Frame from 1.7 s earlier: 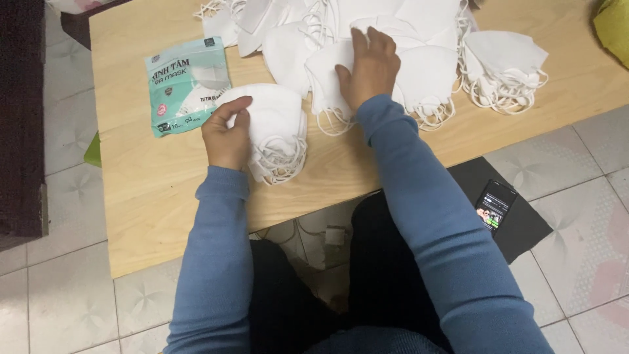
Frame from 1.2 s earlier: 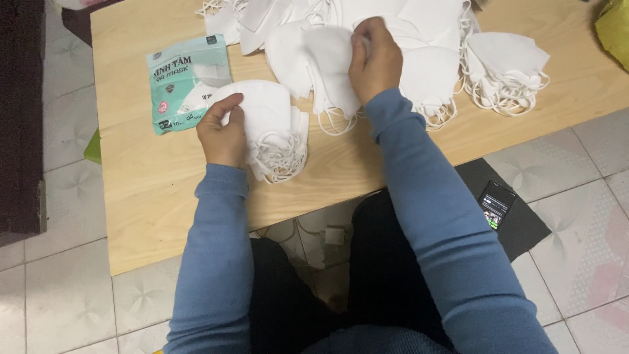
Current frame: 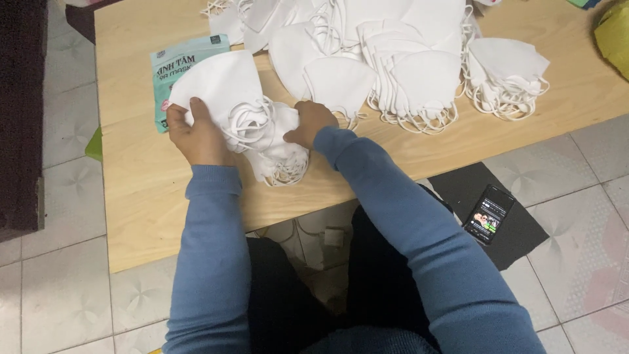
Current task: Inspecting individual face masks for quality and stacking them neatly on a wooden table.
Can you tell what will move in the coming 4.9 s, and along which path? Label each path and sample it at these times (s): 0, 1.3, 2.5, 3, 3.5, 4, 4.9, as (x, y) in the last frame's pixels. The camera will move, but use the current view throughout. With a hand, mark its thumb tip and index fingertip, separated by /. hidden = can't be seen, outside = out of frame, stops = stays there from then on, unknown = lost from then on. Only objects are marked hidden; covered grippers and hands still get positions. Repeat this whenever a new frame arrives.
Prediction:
stack of white face masks: (221, 90) (256, 121) (266, 115) (272, 115) (270, 115) (263, 124) (275, 120)
bundle of white face masks: (279, 143) hidden (322, 95) stops
white folded face mask: hidden hidden hidden (327, 77) (327, 76) (288, 101) hidden
left hand: (193, 99)/(191, 104) (243, 93)/(251, 98) (246, 113)/(228, 85) (249, 112)/(252, 101) (248, 113)/(251, 101) (238, 88)/(252, 102) (246, 116)/(253, 102)
right hand: (287, 132)/(298, 110) (332, 66)/(333, 51) (326, 77)/(331, 59) (346, 88)/(353, 70) (349, 83)/(354, 72) (303, 97)/(303, 79) (351, 76)/(354, 61)

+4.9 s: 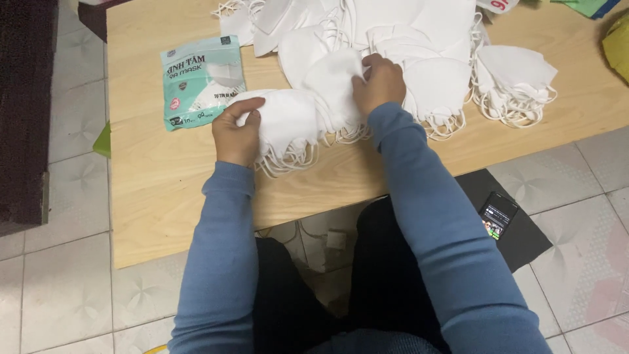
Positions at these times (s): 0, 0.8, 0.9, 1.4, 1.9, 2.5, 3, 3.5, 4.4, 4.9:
stack of white face masks: (283, 122) (281, 117) (281, 116) (284, 120) (284, 120) (284, 123) (291, 126) (283, 116) (278, 108) (301, 115)
white folded face mask: (334, 81) (284, 107) hidden hidden hidden hidden hidden hidden hidden hidden
white folded face mask: hidden hidden hidden (339, 95) (341, 93) (348, 53) (325, 78) (354, 62) (279, 96) hidden
white folded face mask: hidden hidden hidden hidden hidden hidden hidden hidden (339, 106) (357, 44)
left hand: (254, 117)/(262, 104) (249, 99)/(252, 101) (250, 106)/(248, 102) (254, 109)/(252, 105) (255, 112)/(249, 105) (256, 116)/(260, 107) (279, 104)/(276, 103) (252, 106)/(252, 106) (244, 100)/(244, 103) (266, 108)/(271, 105)
right hand: (360, 80)/(363, 65) (322, 90)/(328, 77) (352, 86)/(358, 70) (362, 100)/(371, 73) (365, 94)/(367, 78) (373, 55)/(384, 36) (346, 77)/(346, 60) (368, 63)/(376, 45) (346, 115)/(357, 90) (382, 46)/(389, 36)

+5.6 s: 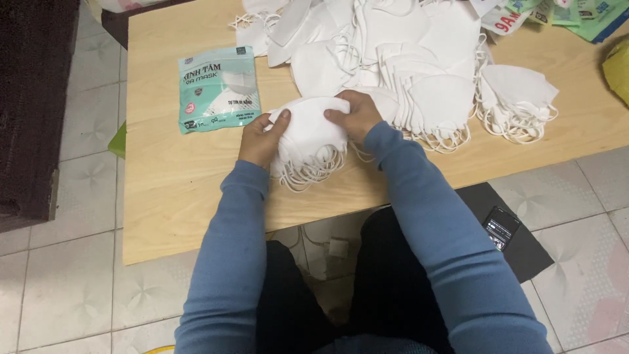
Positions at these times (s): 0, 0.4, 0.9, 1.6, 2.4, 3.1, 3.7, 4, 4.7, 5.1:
stack of white face masks: (309, 134) (306, 130) (288, 119) (303, 126) (299, 124) (288, 121) (245, 100) (258, 103) (277, 117) (293, 122)
bundle of white face masks: hidden hidden hidden hidden hidden (303, 161) (298, 148) (345, 107) (338, 129) (338, 129)
white folded face mask: hidden (355, 111) (356, 85) (310, 114) (303, 116) (288, 114) hidden hidden hidden hidden
white folded face mask: hidden hidden hidden hidden hidden hidden hidden hidden (329, 90) (296, 111)
left hand: (285, 112)/(283, 118) (282, 115)/(276, 115) (257, 105)/(255, 104) (278, 103)/(282, 103) (260, 105)/(260, 103) (273, 113)/(230, 91) (222, 109)/(220, 97) (234, 106)/(232, 94) (259, 98)/(257, 99) (267, 107)/(268, 107)
right hand: (325, 112)/(328, 105) (374, 111)/(379, 85) (366, 86)/(375, 69) (325, 107)/(329, 85) (344, 103)/(346, 90) (322, 102)/(321, 87) (302, 143)/(314, 114) (365, 106)/(384, 69) (348, 80)/(354, 70) (323, 90)/(332, 82)

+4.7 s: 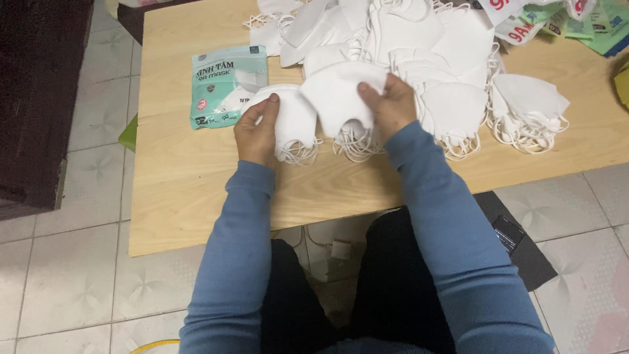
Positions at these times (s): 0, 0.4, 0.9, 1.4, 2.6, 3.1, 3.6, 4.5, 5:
stack of white face masks: (288, 118) (303, 123) (298, 120) (296, 121) (310, 123) (307, 122) (290, 118) (295, 132) (309, 131)
white folded face mask: (341, 93) (307, 113) (298, 114) hidden hidden hidden hidden hidden hidden
white folded face mask: hidden hidden (359, 111) (358, 100) (311, 118) hidden hidden hidden hidden
white folded face mask: hidden hidden hidden hidden (365, 106) (356, 100) (350, 80) (338, 95) (313, 124)
left hand: (271, 98)/(269, 99) (279, 107)/(279, 107) (272, 108)/(273, 107) (275, 111)/(275, 109) (284, 109)/(283, 107) (280, 110)/(279, 109) (269, 111)/(270, 111) (283, 108)/(281, 107) (295, 106)/(295, 109)
right hand: (361, 84)/(366, 75) (335, 93)/(343, 85) (381, 110)/(391, 91) (391, 85)/(390, 78) (377, 114)/(389, 89) (381, 97)/(384, 88) (382, 86)/(387, 70) (366, 84)/(366, 77) (328, 110)/(327, 104)

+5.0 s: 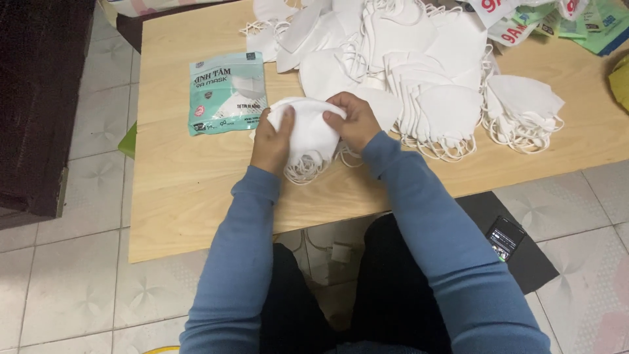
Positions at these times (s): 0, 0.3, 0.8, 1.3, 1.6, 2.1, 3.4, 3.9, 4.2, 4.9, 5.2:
stack of white face masks: (307, 133) (295, 127) (295, 127) (308, 132) (300, 126) (295, 126) (296, 126) (295, 134) (298, 130) stops
white folded face mask: (311, 126) (295, 121) hidden hidden hidden hidden hidden hidden hidden hidden hidden
white folded face mask: hidden (354, 111) (357, 101) (314, 126) (300, 122) hidden hidden hidden hidden hidden hidden
white folded face mask: hidden hidden hidden hidden hidden (351, 107) (296, 120) hidden hidden hidden hidden
white folded face mask: hidden hidden hidden hidden hidden hidden (349, 119) (319, 107) (301, 125) (298, 122) hidden
white folded face mask: hidden hidden hidden hidden hidden hidden hidden hidden hidden (351, 121) (353, 108)
left hand: (293, 108)/(293, 111) (277, 115)/(254, 95) (272, 119)/(279, 107) (296, 109)/(291, 107) (279, 116)/(269, 91) (271, 116)/(277, 104) (270, 118)/(267, 95) (269, 100)/(269, 104) (274, 108)/(274, 108) (270, 116)/(275, 105) (268, 116)/(273, 104)
right hand: (326, 112)/(325, 106) (369, 106)/(376, 90) (386, 87)/(387, 79) (333, 108)/(332, 100) (356, 100)/(363, 84) (383, 92)/(386, 87) (375, 113)/(378, 101) (348, 96)/(350, 89) (329, 115)/(333, 104) (378, 109)/(377, 104) (382, 93)/(378, 92)

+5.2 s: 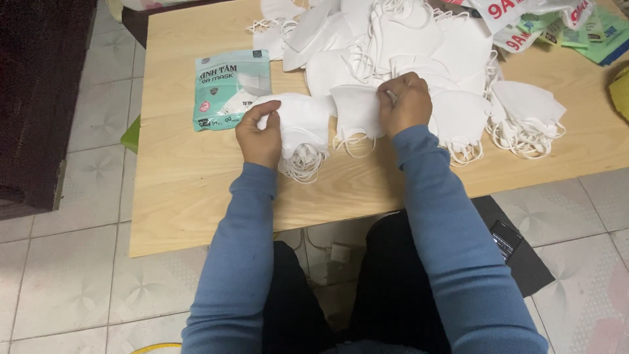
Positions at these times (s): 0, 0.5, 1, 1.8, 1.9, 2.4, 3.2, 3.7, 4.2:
stack of white face masks: (301, 126) (298, 132) (309, 129) (294, 132) (298, 131) (268, 101) (262, 99) (293, 116) (299, 125)
bundle of white face masks: hidden hidden hidden hidden hidden (301, 148) (346, 106) (373, 100) (371, 102)
white folded face mask: (358, 108) (321, 118) (309, 124) hidden hidden hidden hidden hidden hidden
white folded face mask: hidden hidden (360, 113) (335, 105) (323, 117) (268, 98) hidden hidden hidden
left hand: (273, 114)/(278, 102) (280, 98)/(283, 103) (284, 110)/(284, 111) (281, 111)/(280, 108) (279, 109)/(279, 103) (245, 93)/(234, 95) (230, 100)/(225, 101) (269, 103)/(266, 97) (277, 119)/(277, 92)
right hand: (386, 94)/(383, 93) (351, 96)/(351, 90) (375, 120)/(386, 93) (362, 89)/(366, 82) (349, 98)/(351, 91) (337, 109)/(337, 106) (354, 105)/(384, 71) (395, 104)/(409, 79) (394, 106)/(406, 78)

